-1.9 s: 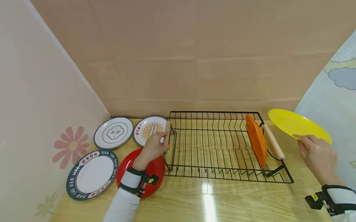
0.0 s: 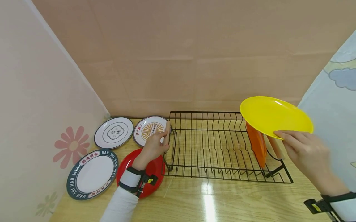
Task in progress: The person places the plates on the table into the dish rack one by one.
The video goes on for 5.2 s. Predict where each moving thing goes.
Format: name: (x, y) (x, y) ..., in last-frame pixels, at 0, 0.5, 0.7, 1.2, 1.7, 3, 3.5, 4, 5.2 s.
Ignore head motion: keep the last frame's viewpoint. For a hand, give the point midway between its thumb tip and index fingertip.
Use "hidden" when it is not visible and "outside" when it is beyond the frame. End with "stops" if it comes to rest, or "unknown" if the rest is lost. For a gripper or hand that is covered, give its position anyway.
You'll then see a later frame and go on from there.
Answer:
yellow plate: (276, 117) (267, 119) (261, 121) (249, 125) (238, 130) (215, 142) (213, 145) (211, 145) (202, 143)
left hand: (170, 140) (170, 139) (170, 139) (173, 137) (190, 135) (194, 138) (192, 141) (189, 140) (182, 140)
right hand: (285, 137) (277, 141) (271, 142) (262, 145) (253, 151) (230, 165) (226, 168) (226, 164) (240, 138)

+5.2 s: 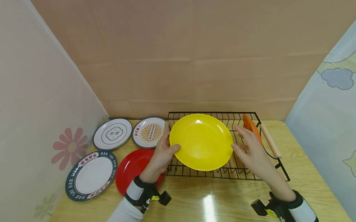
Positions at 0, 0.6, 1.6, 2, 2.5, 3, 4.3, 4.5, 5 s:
yellow plate: (201, 142) (202, 144) (205, 148) (206, 148) (205, 148) (206, 147) (215, 145) (215, 145) (218, 140)
left hand: (181, 139) (181, 141) (186, 145) (186, 145) (186, 145) (186, 145) (163, 136) (164, 137) (166, 137)
right hand: (238, 136) (234, 137) (230, 143) (230, 143) (231, 142) (233, 141) (242, 140) (242, 137) (245, 133)

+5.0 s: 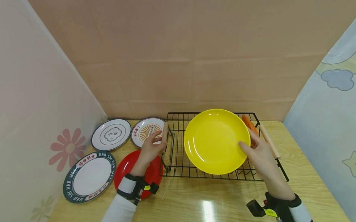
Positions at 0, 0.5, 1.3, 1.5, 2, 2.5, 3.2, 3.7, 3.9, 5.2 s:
yellow plate: (217, 141) (220, 138) (228, 131) (230, 131) (234, 132) (235, 133) (238, 134) (244, 132) (248, 132) (257, 133)
orange plate: (251, 127) (251, 127) (251, 127) (251, 127) (251, 127) (251, 127) (257, 159) (259, 159) (262, 159) (267, 160)
right hand: (244, 134) (246, 130) (249, 123) (249, 122) (252, 122) (251, 123) (254, 123) (262, 122) (267, 121) (278, 126)

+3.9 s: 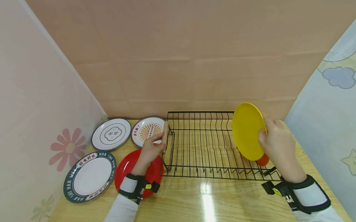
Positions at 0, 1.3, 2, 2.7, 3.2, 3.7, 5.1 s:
yellow plate: (249, 131) (259, 132) (258, 133) (258, 137) (257, 138) (257, 137) (262, 140)
orange plate: (264, 160) (269, 160) (285, 136) stops
right hand: (269, 121) (280, 125) (279, 123) (276, 124) (275, 124) (276, 121) (283, 118)

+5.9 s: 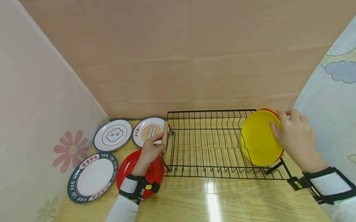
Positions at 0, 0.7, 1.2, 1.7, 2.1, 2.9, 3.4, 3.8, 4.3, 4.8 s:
left hand: (167, 140) (167, 140) (166, 140) (167, 140) (167, 140) (167, 140) (167, 140) (167, 139) (159, 141) (144, 145)
right hand: (280, 117) (288, 126) (294, 141) (294, 154) (288, 156) stops

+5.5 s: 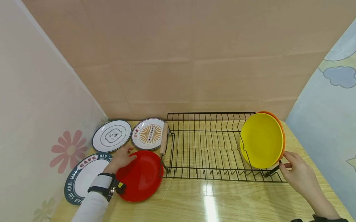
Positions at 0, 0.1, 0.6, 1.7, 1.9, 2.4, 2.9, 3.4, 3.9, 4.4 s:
red plate: (139, 176) (139, 176) (138, 176) (139, 176) (138, 176) (137, 177) (136, 177) (135, 173) (134, 166) (133, 160)
left hand: (135, 154) (135, 155) (133, 161) (131, 160) (131, 160) (128, 162) (125, 163) (121, 163) (117, 160) (113, 158)

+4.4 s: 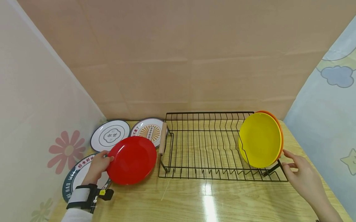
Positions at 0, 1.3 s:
red plate: (131, 160) (132, 150)
left hand: (112, 158) (110, 146)
right hand: (289, 159) (298, 154)

